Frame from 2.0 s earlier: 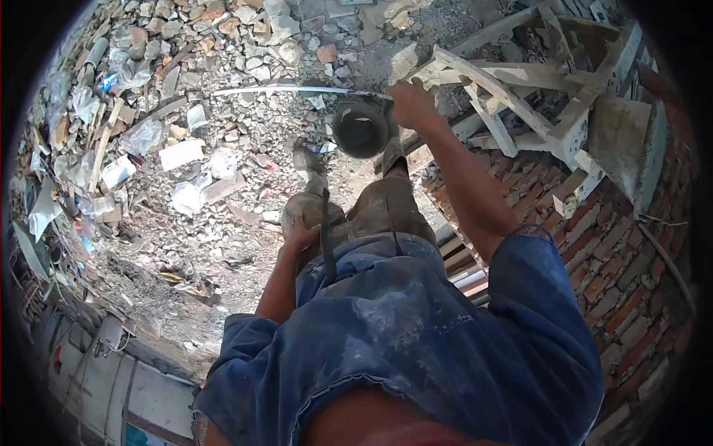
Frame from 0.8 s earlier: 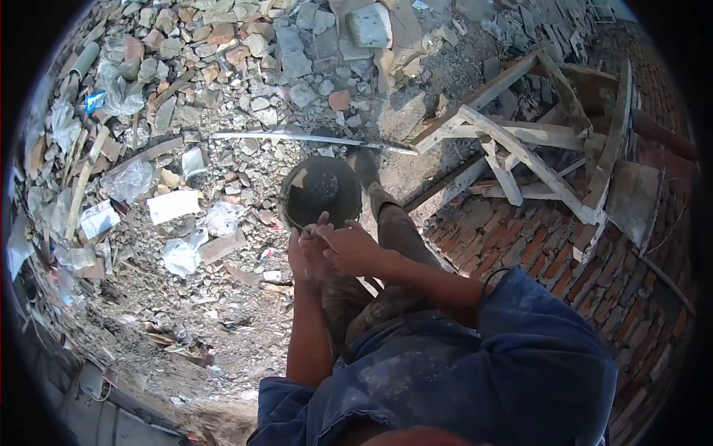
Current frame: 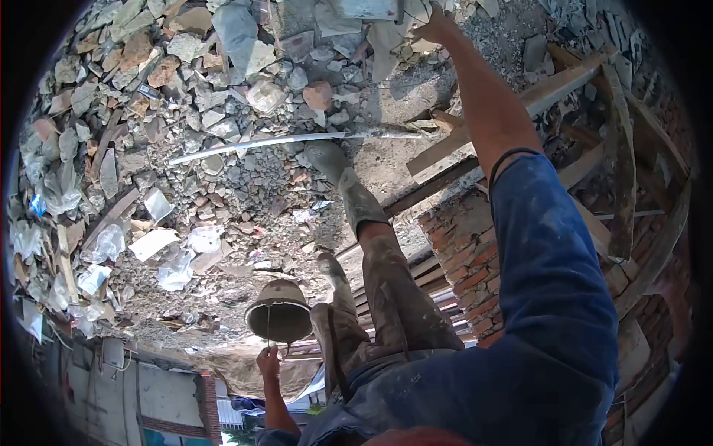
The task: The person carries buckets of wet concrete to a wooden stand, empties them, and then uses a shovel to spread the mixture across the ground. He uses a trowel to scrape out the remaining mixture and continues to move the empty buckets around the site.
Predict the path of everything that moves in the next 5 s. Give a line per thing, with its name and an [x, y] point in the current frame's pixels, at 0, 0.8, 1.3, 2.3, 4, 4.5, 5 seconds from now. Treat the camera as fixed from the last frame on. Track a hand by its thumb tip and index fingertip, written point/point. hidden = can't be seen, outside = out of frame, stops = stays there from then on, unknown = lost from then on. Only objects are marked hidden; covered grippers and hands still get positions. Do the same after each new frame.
dark grey mortar bucket with wire handle: [278, 312] [254, 357] [283, 373] [320, 371] [219, 384] [207, 385] [197, 383]
light grey mortar bucket with wire handle: [368, 9] [217, 311] [208, 347] [188, 366] hidden [155, 366] [152, 366]
left hand: [274, 344]/[276, 348] [257, 390]/[259, 390] [288, 398]/[292, 398] [325, 394]/[324, 397] [223, 396]/[222, 396] [206, 395]/[206, 395] [196, 391]/[196, 391]
right hand: [424, 28]/[433, 9] [157, 351]/[163, 342] [185, 378]/[195, 370] [187, 376]/[185, 373] [164, 370]/[163, 369] [150, 374]/[149, 372] [147, 373]/[147, 372]

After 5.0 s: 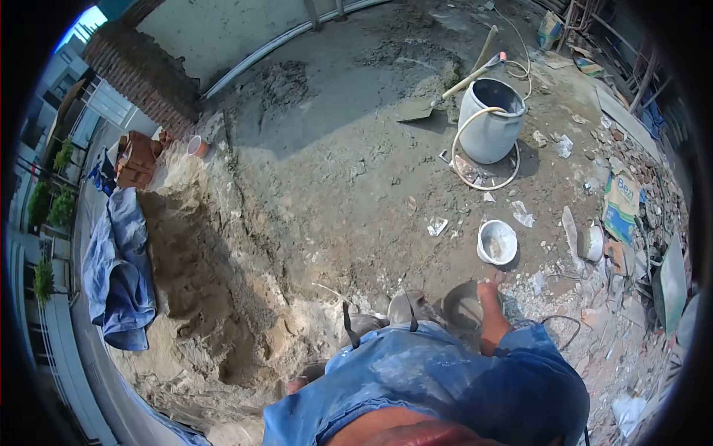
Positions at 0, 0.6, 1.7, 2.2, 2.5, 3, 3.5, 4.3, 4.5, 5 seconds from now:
dark grey mortar bucket with wire handle: [315, 372] [260, 191] [360, 100] [415, 174] [418, 187] stops
light grey mortar bucket with wire handle: [469, 306] [417, 186] [375, 202] [371, 212] stops
wooden-shaft shovel with D-grip: [455, 89] [455, 89] [455, 89] [455, 89] [455, 89] [454, 93] [431, 83] [334, 108] [327, 116] [278, 145]
left hand: [303, 372]/[306, 373] [239, 176]/[243, 177] [358, 98]/[357, 100] [403, 158]/[402, 160] [399, 164]/[404, 170] [459, 98]/[460, 93] [428, 86]/[431, 87] [350, 120]/[354, 123] [354, 129]/[351, 129] [287, 152]/[286, 149]
right hand: [481, 279]/[483, 279] [429, 153]/[431, 157] [379, 183]/[382, 188] [372, 196]/[372, 202] [364, 186]/[369, 195] [340, 154]/[334, 154] [353, 100]/[351, 107] [289, 106]/[288, 107] [281, 114]/[278, 115] [204, 133]/[203, 132]

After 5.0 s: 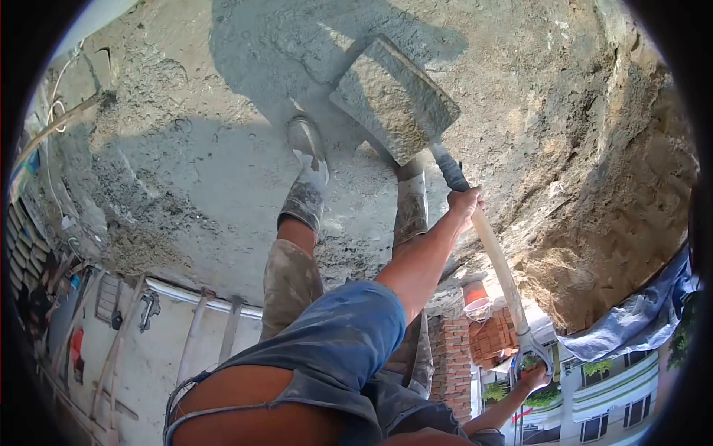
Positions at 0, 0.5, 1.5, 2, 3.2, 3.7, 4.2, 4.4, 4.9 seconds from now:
wooden-shaft shovel with D-grip: [474, 212] [348, 101] [276, 154] [437, 200] [134, 192] [461, 74] [462, 20] outside [191, 11]
left hand: [479, 182]/[475, 190] [341, 64]/[342, 70] [239, 109]/[243, 119] [439, 171]/[434, 178] [117, 161]/[121, 171] [447, 27]/[444, 36] outside outside [194, 18]/[191, 27]
right hand: [541, 355]/[542, 358] [556, 261]/[561, 261] [483, 257]/[489, 264] [560, 348]/[553, 361] [388, 265]/[410, 271] [639, 339]/[631, 353] [675, 271]/[669, 286] unknown

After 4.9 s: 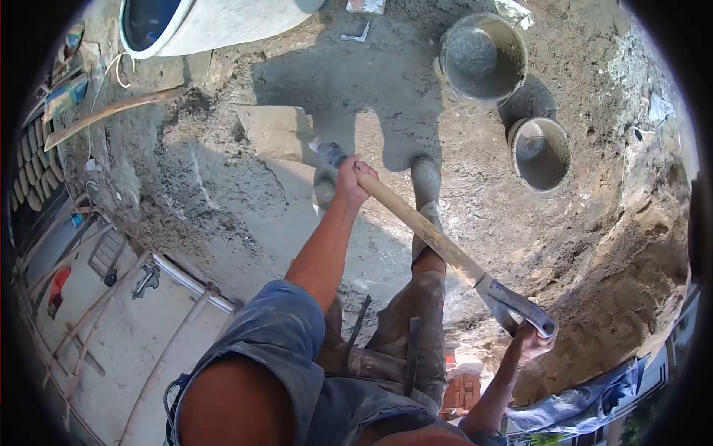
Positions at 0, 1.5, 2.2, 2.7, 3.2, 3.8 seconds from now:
wooden-shaft shovel with D-grip: [390, 201] [312, 190] [270, 119] [195, 207] [368, 214] [272, 191]
left hand: [359, 151]/[357, 162] [281, 161]/[282, 167] [264, 100]/[262, 105] [189, 182]/[192, 185] [338, 182]/[337, 188] [263, 166]/[261, 171]
right hand: [540, 312]/[539, 319] [487, 326]/[488, 333] [383, 152]/[375, 172] [256, 279]/[266, 283] [504, 371]/[505, 369] [359, 252]/[355, 261]

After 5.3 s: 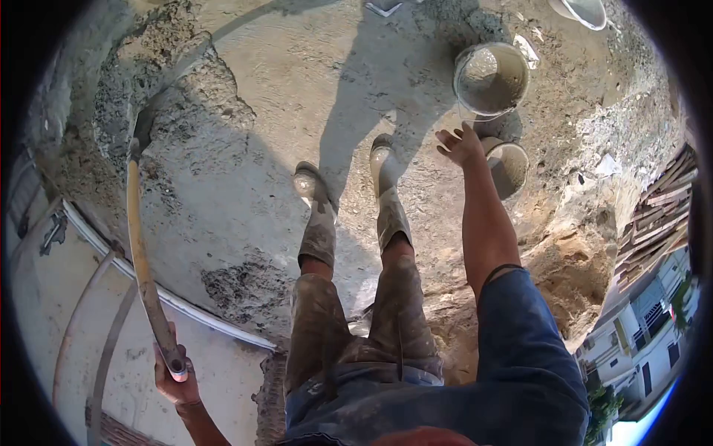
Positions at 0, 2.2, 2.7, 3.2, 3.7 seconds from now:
light grey mortar bucket with wire handle: [504, 168] [504, 168] [504, 157] [355, 35] [218, 84]
wooden-shaft shovel with D-grip: [135, 217] hidden [108, 217] [95, 211] [132, 240]

